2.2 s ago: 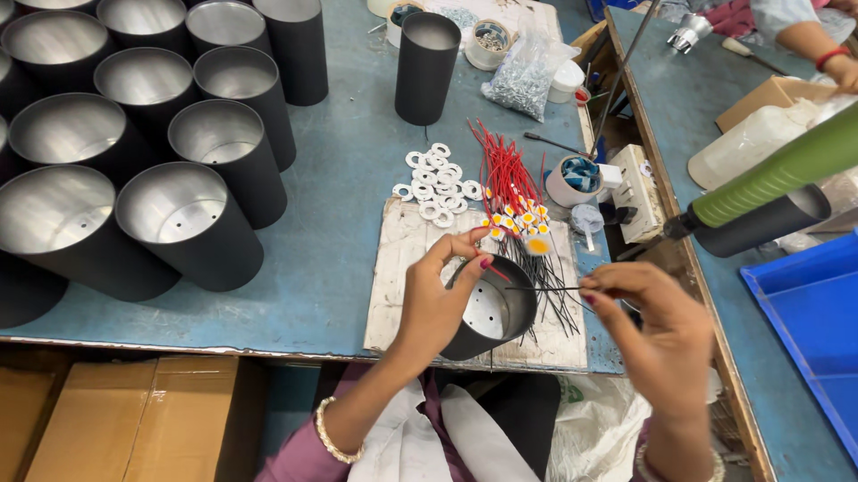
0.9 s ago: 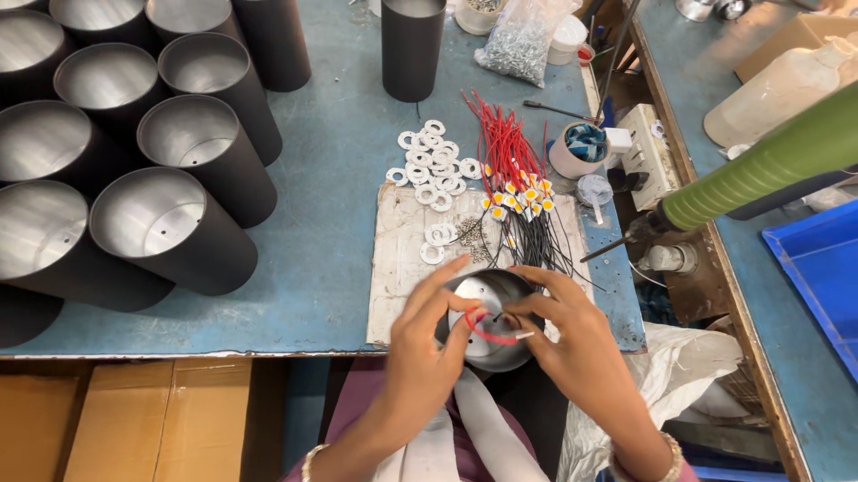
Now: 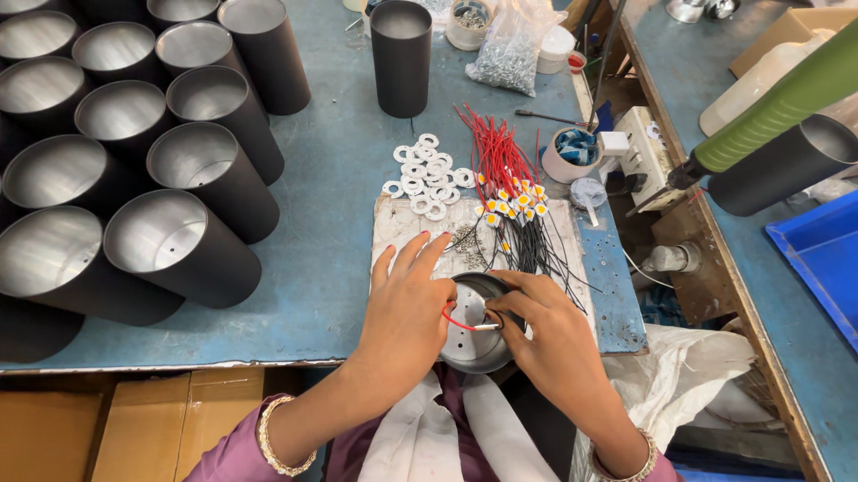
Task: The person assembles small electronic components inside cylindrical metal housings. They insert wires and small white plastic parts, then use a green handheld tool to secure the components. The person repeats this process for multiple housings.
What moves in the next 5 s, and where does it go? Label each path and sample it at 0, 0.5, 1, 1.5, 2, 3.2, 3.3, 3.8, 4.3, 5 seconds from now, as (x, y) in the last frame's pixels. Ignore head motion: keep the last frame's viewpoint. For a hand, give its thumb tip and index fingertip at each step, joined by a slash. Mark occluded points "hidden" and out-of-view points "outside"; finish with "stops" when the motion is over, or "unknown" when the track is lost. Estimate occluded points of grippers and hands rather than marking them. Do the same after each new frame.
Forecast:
black cylindrical metal housing: (476, 324) (457, 327) (447, 327) (459, 325) (463, 331) (464, 343) (464, 341) (461, 330) (459, 317) (457, 316)
LED chip with red and black wires: (485, 327) (460, 329) (446, 319) (450, 308) (453, 314) (464, 326) (467, 323) (464, 303) (454, 292) (456, 290)
left hand: (440, 308)/(446, 309) (437, 332)/(447, 302) (417, 313)/(428, 299) (425, 310)/(429, 305) (430, 327)/(433, 319) (451, 331)/(457, 319) (449, 331)/(456, 320) (448, 313)/(454, 308) (439, 301)/(446, 303) (441, 299)/(447, 302)
right hand: (497, 319)/(492, 307) (482, 320)/(484, 313) (476, 319)/(480, 315) (482, 330)/(487, 331) (481, 325)/(484, 323) (488, 332)/(493, 327) (484, 327)/(489, 323) (437, 395)/(462, 314) (641, 249)/(625, 252) (614, 207)/(616, 200)

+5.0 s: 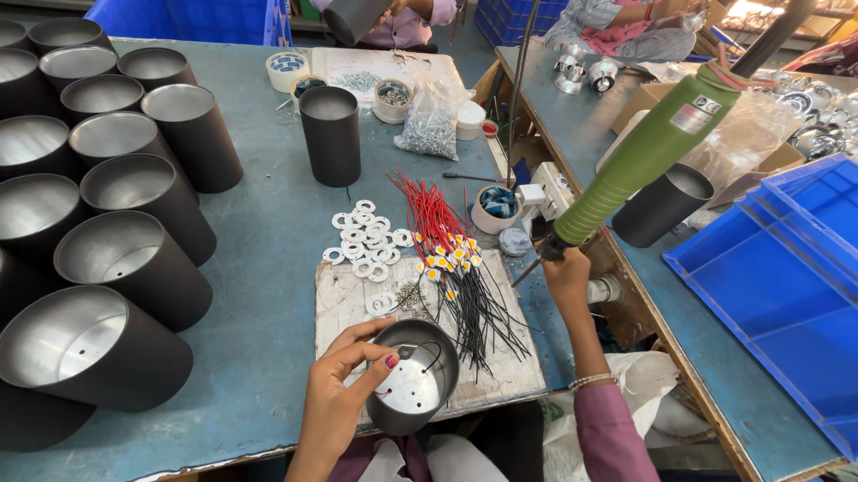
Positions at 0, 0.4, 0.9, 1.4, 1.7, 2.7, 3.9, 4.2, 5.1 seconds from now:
LED chip with red and black wires: (405, 349) (406, 347) (408, 345) (409, 346) (409, 345) (407, 338) (406, 337) (411, 335) (411, 332)
small white paste spatula: hidden hidden hidden hidden hidden (544, 255) (606, 280) (477, 341) (409, 356)
left hand: (391, 361)/(397, 363) (393, 359)/(400, 359) (394, 356)/(400, 357) (394, 357)/(400, 358) (394, 358)/(400, 358) (390, 350)/(401, 344) (387, 348)/(399, 354) (392, 341)/(401, 356) (390, 335)/(412, 346)
right hand: (541, 251)/(541, 244) (527, 238)/(525, 234) (529, 234)/(525, 234) (532, 232)/(530, 232) (539, 230)/(537, 232) (564, 249)/(559, 249) (636, 290)/(631, 286) (513, 348)/(517, 340) (439, 378)/(442, 374)

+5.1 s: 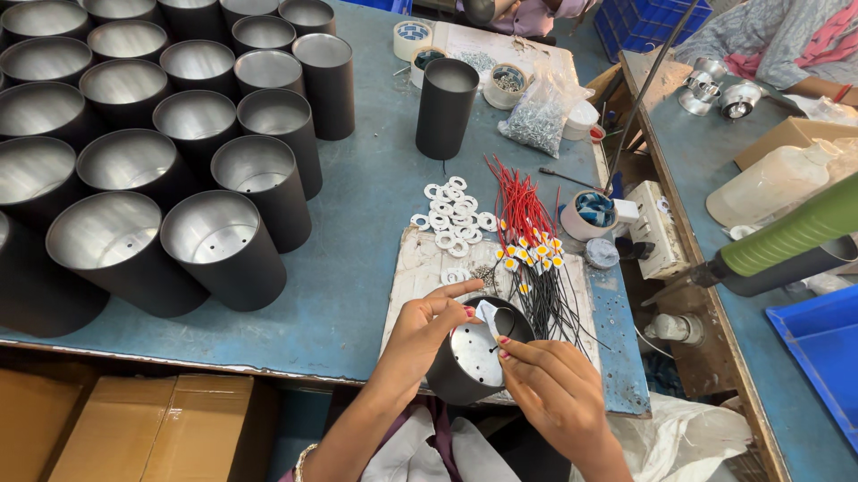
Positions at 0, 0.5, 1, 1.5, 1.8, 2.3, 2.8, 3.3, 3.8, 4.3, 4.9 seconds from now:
black cylindrical metal housing: (480, 351) (479, 350) (479, 350) (477, 351) (476, 351) (475, 352) (477, 351) (480, 350) (483, 350) (480, 354) (488, 380)
LED chip with red and black wires: (484, 311) (485, 312) (484, 313) (482, 318) (478, 330) (479, 335) (483, 336) (491, 339) (480, 331) (475, 340) (484, 367)
small white paste spatula: (493, 328) (495, 331) (503, 330) (779, 295) hidden hidden hidden hidden hidden hidden hidden
left hand: (464, 308)/(481, 324) (465, 308)/(480, 325) (468, 310)/(486, 316) (463, 323)/(471, 323) (459, 335)/(468, 329) (460, 338)/(469, 330) (464, 339)/(473, 331) (471, 340)/(483, 329) (460, 339)/(460, 333) (450, 342)/(444, 339) (444, 380)/(452, 366)
right hand: (504, 361)/(510, 357) (530, 385)/(518, 356) (546, 376)/(533, 351) (804, 333)/(807, 336) (693, 284)/(696, 280) (630, 255)/(629, 250) (649, 257)/(649, 243) (528, 356)/(525, 337) (510, 338)/(503, 328) (510, 345)/(504, 332) (502, 373)/(503, 368)

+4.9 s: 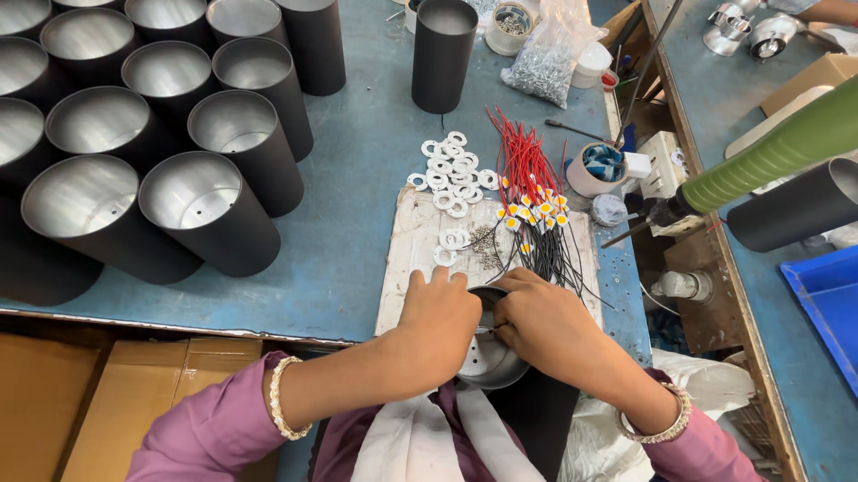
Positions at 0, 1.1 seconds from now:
left hand: (444, 341)/(452, 327) (479, 337)/(469, 319)
right hand: (501, 334)/(503, 329) (548, 351)/(518, 326)

